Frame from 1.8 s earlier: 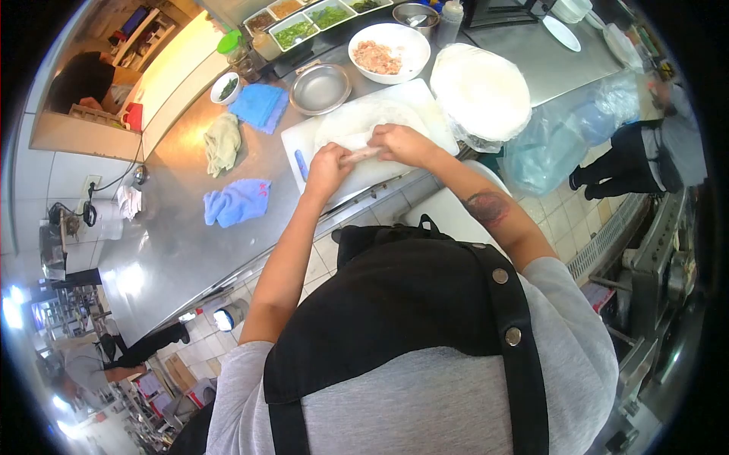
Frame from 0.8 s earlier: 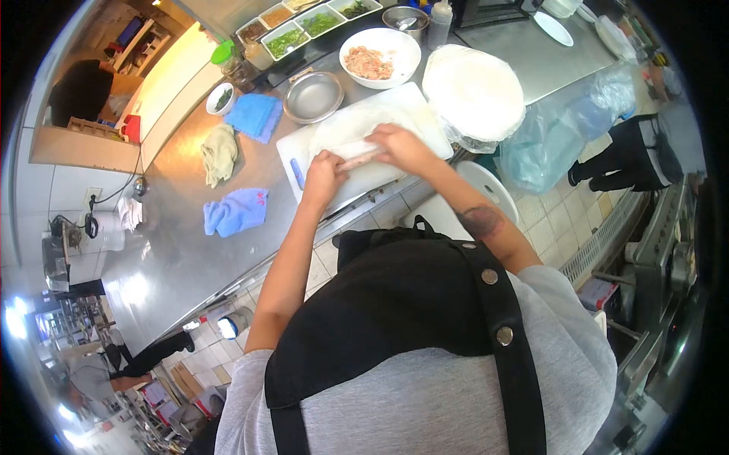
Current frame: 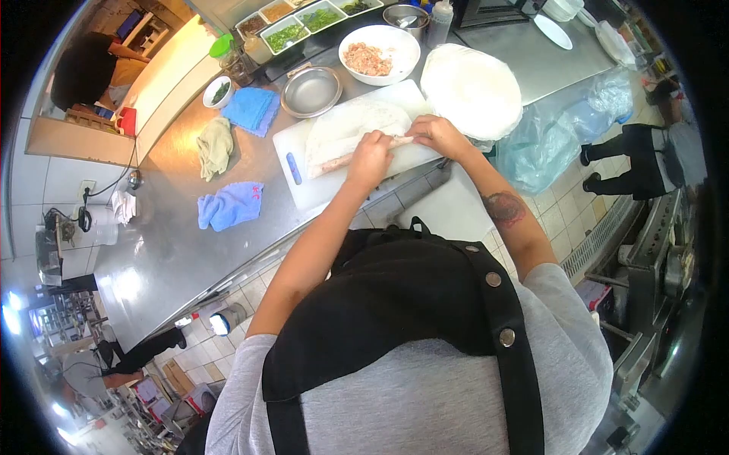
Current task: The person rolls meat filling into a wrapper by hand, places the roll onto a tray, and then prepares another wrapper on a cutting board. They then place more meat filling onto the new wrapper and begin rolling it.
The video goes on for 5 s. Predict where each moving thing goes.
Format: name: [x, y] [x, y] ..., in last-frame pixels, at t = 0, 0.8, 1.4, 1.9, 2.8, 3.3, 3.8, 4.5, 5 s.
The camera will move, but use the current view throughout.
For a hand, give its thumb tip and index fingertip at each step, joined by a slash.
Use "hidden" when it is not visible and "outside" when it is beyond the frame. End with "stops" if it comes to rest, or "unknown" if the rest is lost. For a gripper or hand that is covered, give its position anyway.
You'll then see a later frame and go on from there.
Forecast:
left hand: [389, 156]/[391, 141] [351, 166]/[350, 155] [335, 164]/[331, 156] [338, 155]/[342, 146] [326, 165]/[327, 155] [327, 164]/[326, 154] [307, 177]/[297, 169] [317, 167]/[313, 166] [333, 170]/[331, 168]
right hand: [418, 142]/[411, 136] [400, 150]/[390, 139] [394, 143]/[392, 136] [386, 144]/[377, 135] [399, 142]/[389, 131] [390, 144]/[381, 134] [340, 167]/[320, 162] [323, 163]/[313, 153] [332, 166]/[312, 160]

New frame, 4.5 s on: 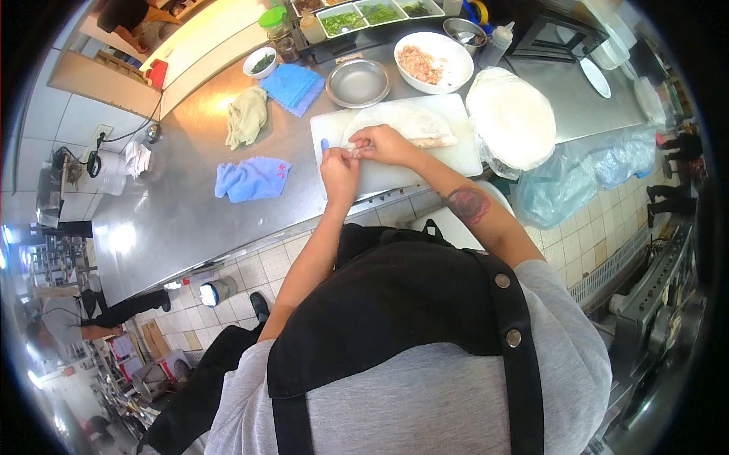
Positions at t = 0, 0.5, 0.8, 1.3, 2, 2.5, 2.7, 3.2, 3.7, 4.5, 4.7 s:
meat-filled spring roll: [402, 147] [402, 147] [403, 146] [398, 145] [401, 146] [397, 146] [396, 147] [397, 139] [395, 135] [391, 127] [389, 124]
left hand: [352, 158]/[347, 157] [368, 166]/[367, 163] [344, 170]/[346, 160] [354, 159]/[359, 152] [357, 162]/[359, 151] [357, 161]/[359, 151] [356, 161]/[359, 151] [354, 142]/[354, 141] [354, 141]/[350, 136] [352, 137]/[350, 134] [350, 131]/[348, 131]
right hand: [359, 157]/[350, 145] [367, 161]/[348, 151] [371, 158]/[361, 150] [387, 163]/[389, 150] [445, 143]/[453, 145] [440, 154]/[437, 139] [442, 155]/[437, 142] [437, 136]/[435, 133] [436, 125]/[431, 121] [433, 126]/[423, 120] [431, 119]/[419, 113]

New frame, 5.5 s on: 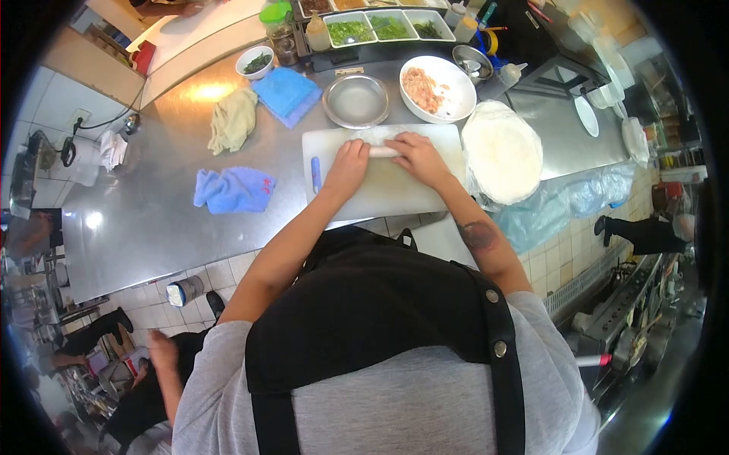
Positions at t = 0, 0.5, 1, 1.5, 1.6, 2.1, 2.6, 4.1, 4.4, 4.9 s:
meat-filled spring roll: [383, 151] [388, 164] [389, 165] [388, 166] [388, 163] [386, 157] [387, 156] [386, 143] stops
left hand: [364, 160]/[368, 149] [362, 178]/[369, 162] [373, 176]/[378, 162] [353, 178]/[359, 167] [353, 174]/[359, 164] [352, 160]/[358, 154] [365, 171]/[373, 153] [376, 155]/[370, 126] [368, 158]/[370, 135] [371, 153]/[380, 134]
right hand: [397, 161]/[389, 144] [418, 174]/[410, 159] [406, 174]/[402, 161] [426, 174]/[418, 161] [426, 169]/[419, 159] [414, 162]/[400, 149] [408, 167]/[398, 150] [396, 151]/[396, 122] [399, 164]/[391, 140] [398, 151]/[389, 134]

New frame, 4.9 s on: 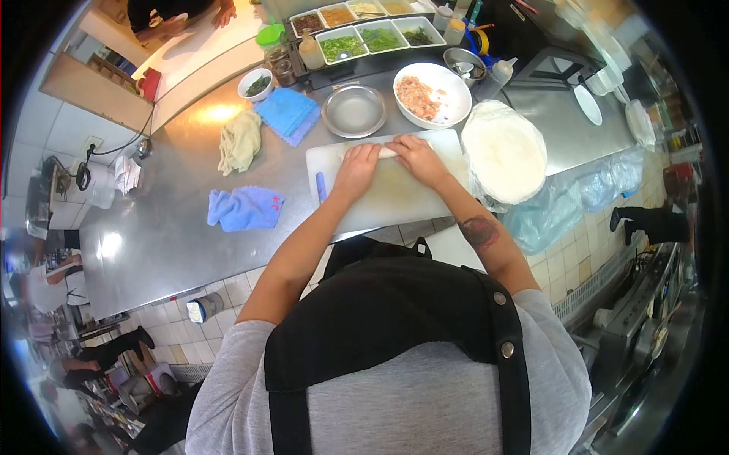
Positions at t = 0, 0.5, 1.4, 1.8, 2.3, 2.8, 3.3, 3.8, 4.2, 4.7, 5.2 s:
meat-filled spring roll: [387, 152] [394, 197] [400, 197] [394, 201] [452, 307] [536, 399] [543, 396] [541, 394] [540, 396] hidden hidden
left hand: [372, 165]/[379, 145] [380, 210]/[386, 191] [338, 231]/[325, 205] [346, 208]/[343, 184] [443, 244]/[453, 222] [467, 309]/[476, 293] [458, 352]/[465, 340] [427, 351]/[430, 339] [406, 346]/[403, 335] [411, 353]/[404, 341] [349, 327]/[341, 314]
right hand: [398, 161]/[388, 145] [406, 207]/[396, 190] [381, 224]/[386, 189] [391, 201]/[392, 201] [442, 306]/[450, 300] [533, 396]/[533, 398] [541, 393]/[542, 396] [540, 392]/[540, 394] [540, 409]/[536, 411] [535, 303]/[538, 298] [498, 186]/[501, 180]

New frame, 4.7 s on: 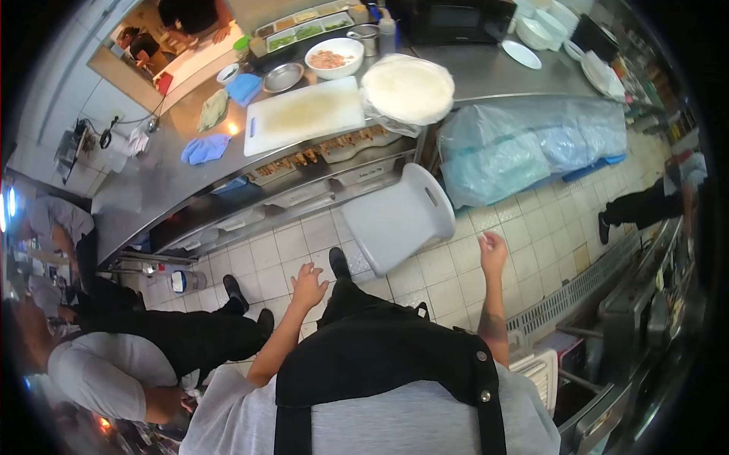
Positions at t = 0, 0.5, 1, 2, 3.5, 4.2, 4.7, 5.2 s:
thin round white wrapper: [408, 89] [408, 89] [409, 82] [370, 97] [300, 116] [278, 89] [290, 111] [296, 114]
left hand: [327, 285]/[321, 271] [267, 248]/[263, 237] [252, 199]/[252, 190] [343, 101]/[349, 103] [268, 122]/[264, 115] [252, 110]/[254, 101] [279, 132]/[282, 122] [287, 143]/[285, 133]
right hand: [481, 238]/[486, 233] [391, 104]/[394, 98] [401, 95]/[406, 97] [357, 101]/[363, 101] [331, 104]/[337, 103] [326, 82]/[323, 74] [328, 96]/[329, 90] [310, 84]/[306, 82]

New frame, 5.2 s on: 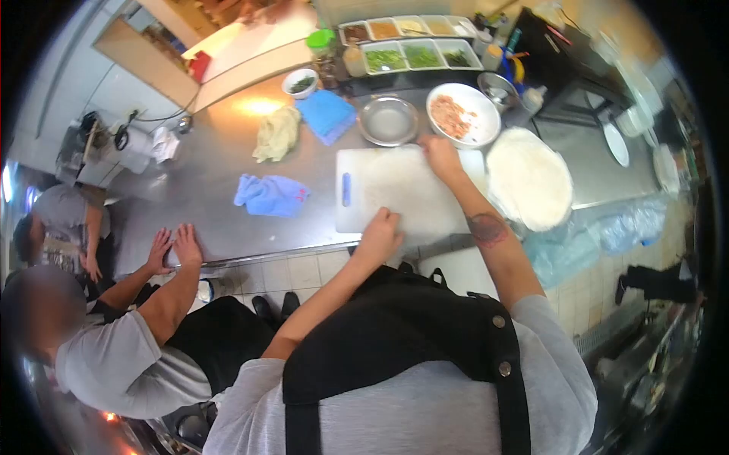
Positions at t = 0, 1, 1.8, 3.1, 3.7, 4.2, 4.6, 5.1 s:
left hand: [401, 235]/[398, 219] [371, 208]/[369, 186] [369, 207]/[367, 185] [359, 204]/[346, 177] [354, 200]/[349, 182] [356, 201]/[352, 185] [357, 203]/[352, 186] [358, 203]/[355, 189]
right hand: [429, 148]/[421, 142] [389, 143]/[388, 142] [415, 194]/[443, 167] [386, 188]/[391, 153] [369, 209]/[373, 171] [450, 208]/[480, 185] [433, 144]/[451, 129] [442, 145]/[454, 135]

